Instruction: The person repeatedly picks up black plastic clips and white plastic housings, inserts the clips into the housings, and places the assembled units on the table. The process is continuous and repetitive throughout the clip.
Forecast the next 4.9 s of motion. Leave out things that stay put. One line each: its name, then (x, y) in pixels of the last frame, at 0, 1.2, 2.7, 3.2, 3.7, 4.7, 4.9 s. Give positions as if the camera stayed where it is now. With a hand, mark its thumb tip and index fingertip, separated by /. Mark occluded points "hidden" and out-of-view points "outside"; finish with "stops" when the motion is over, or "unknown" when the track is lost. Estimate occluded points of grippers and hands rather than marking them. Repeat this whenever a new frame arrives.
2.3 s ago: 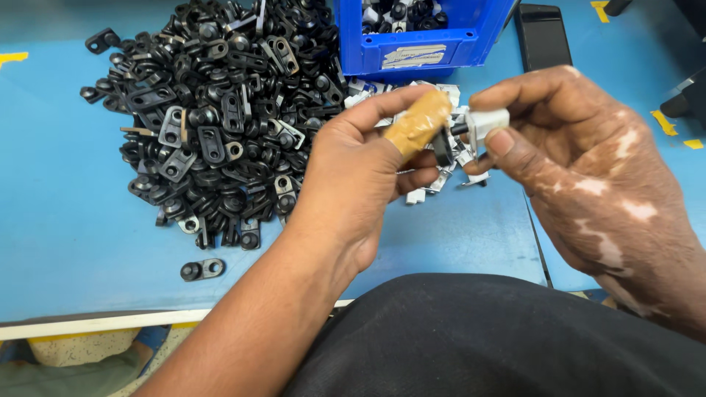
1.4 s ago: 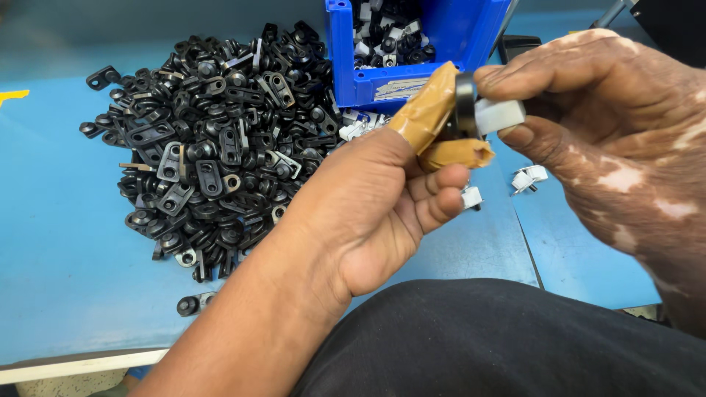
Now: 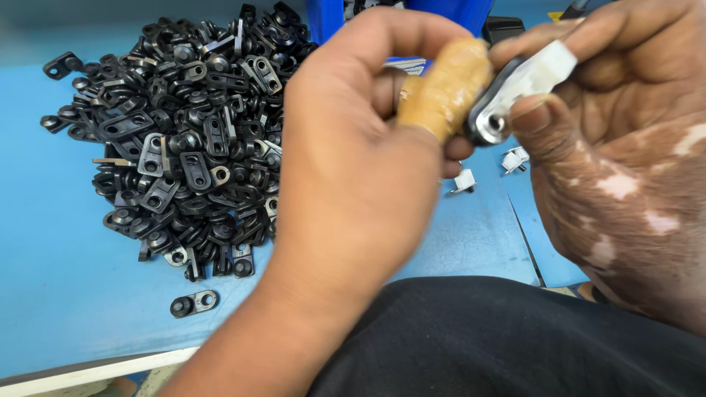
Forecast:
black plastic clip: (489, 106) hidden (489, 168) hidden hidden hidden hidden
white plastic housing: (535, 77) (617, 87) (508, 176) hidden hidden hidden hidden
black plastic clip: hidden hidden hidden hidden (437, 168) (413, 201) (399, 191)
white plastic housing: (513, 160) (513, 160) (513, 160) (513, 160) (528, 166) (496, 122) (486, 157)
left hand: (452, 114)/(466, 65) (505, 88)/(538, 5) (477, 140)/(489, 84) (272, 149)/(281, 128) (427, 145)/(440, 143) (389, 206)/(411, 174) (384, 197)/(403, 164)
right hand: (519, 97)/(566, 33) (560, 86)/(618, 41) (503, 152)/(519, 73) (569, 123)/(596, 73) (513, 180)/(527, 168) (454, 132)/(459, 99) (467, 185)/(472, 165)

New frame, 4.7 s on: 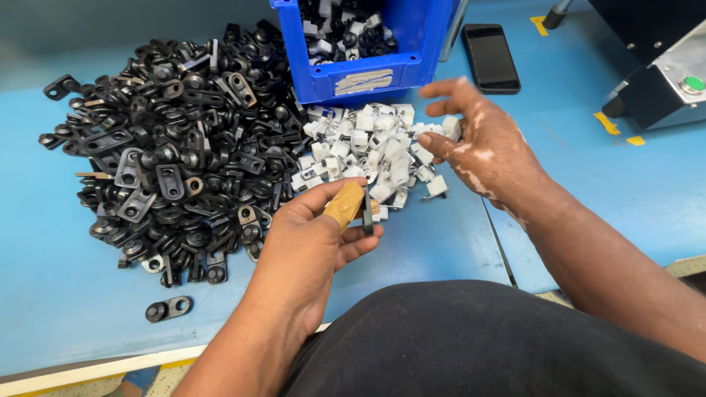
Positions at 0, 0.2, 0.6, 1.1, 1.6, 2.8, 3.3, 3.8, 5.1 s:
black plastic clip: (367, 210) (354, 200) (373, 172) (432, 157) (476, 140) (489, 107) (513, 44) hidden (445, 50)
white plastic housing: (450, 129) (439, 164) (464, 133) (466, 126) (477, 94) hidden (607, 39) hidden (432, 92)
left hand: (344, 215)/(366, 183) (338, 207)/(358, 174) (347, 166)/(366, 151) (391, 144)/(421, 139) (441, 121)/(454, 83) (443, 117)/(447, 39) (433, 91)/(439, 21) (436, 55)/outside (402, 102)/(398, 56)
right hand: (410, 140)/(416, 107) (422, 192)/(430, 172) (461, 147)/(454, 135) (470, 148)/(471, 107) (479, 105)/(475, 69) (489, 111)/(517, 52) (540, 70)/(553, 45) (495, 60)/(495, 36) (406, 124)/(470, 67)

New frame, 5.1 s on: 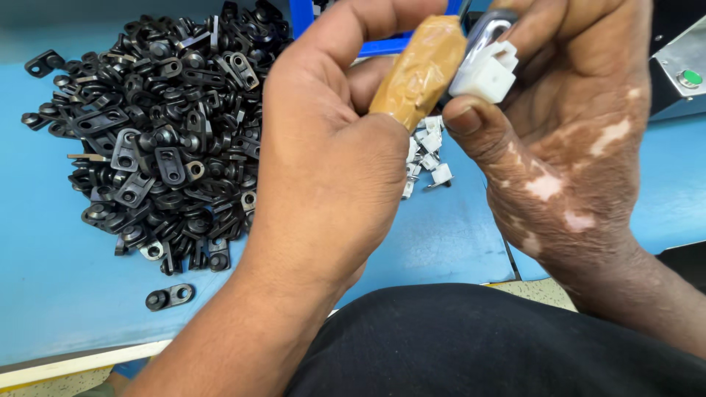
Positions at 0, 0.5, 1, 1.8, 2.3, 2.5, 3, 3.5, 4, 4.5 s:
black plastic clip: (170, 297) (171, 305) (171, 307) (231, 200) (368, 189) (326, 160) (313, 217) (417, 186) (486, 130) (400, 158)
white plastic housing: hidden hidden hidden (388, 110) (371, 236) (371, 236) (371, 236) (455, 163) (510, 122) (430, 157)
small bunch of white housings: (551, 177) (551, 177) (524, 166) hidden hidden hidden hidden hidden hidden hidden
left hand: (433, 91)/(429, 42) (238, 241)/(226, 213) (192, 326)/(184, 293) (216, 195)/(195, 179) (356, 216)/(366, 176) (309, 162)/(317, 147) (289, 203)/(308, 197) (395, 209)/(422, 155) (461, 116)/(480, 135) (379, 160)/(404, 167)
right hand: (441, 112)/(509, 54) (504, 41)/outside (509, 168)/(519, 151) (403, 122)/(416, 106) (447, 157)/(453, 152) (472, 140)/(476, 136) (368, 254)/(354, 229) (453, 175)/(455, 154) (525, 137)/(537, 97) (443, 171)/(433, 141)

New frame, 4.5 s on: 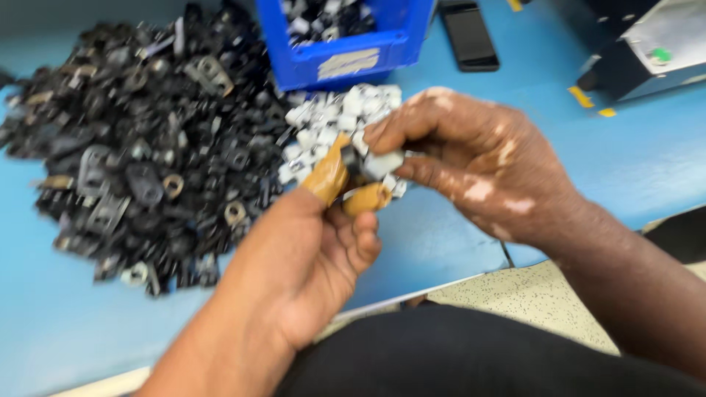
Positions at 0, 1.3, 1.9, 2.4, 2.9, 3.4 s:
black plastic clip: (353, 165) (340, 171) (355, 110) (298, 96) hidden hidden
white plastic housing: (382, 163) (369, 117) (404, 78) (366, 39) (296, 81) (231, 120)
left hand: (331, 169)/(357, 175) (312, 160)/(323, 119) (309, 101)/(309, 48) (267, 90)/(238, 53) (209, 75)/(182, 54) (149, 103)/(80, 13)
right hand: (391, 178)/(377, 148) (344, 168)/(383, 108) (365, 130)/(413, 56) (311, 100)/(351, 38) (271, 78)/(305, 85) (146, 177)/(197, 83)

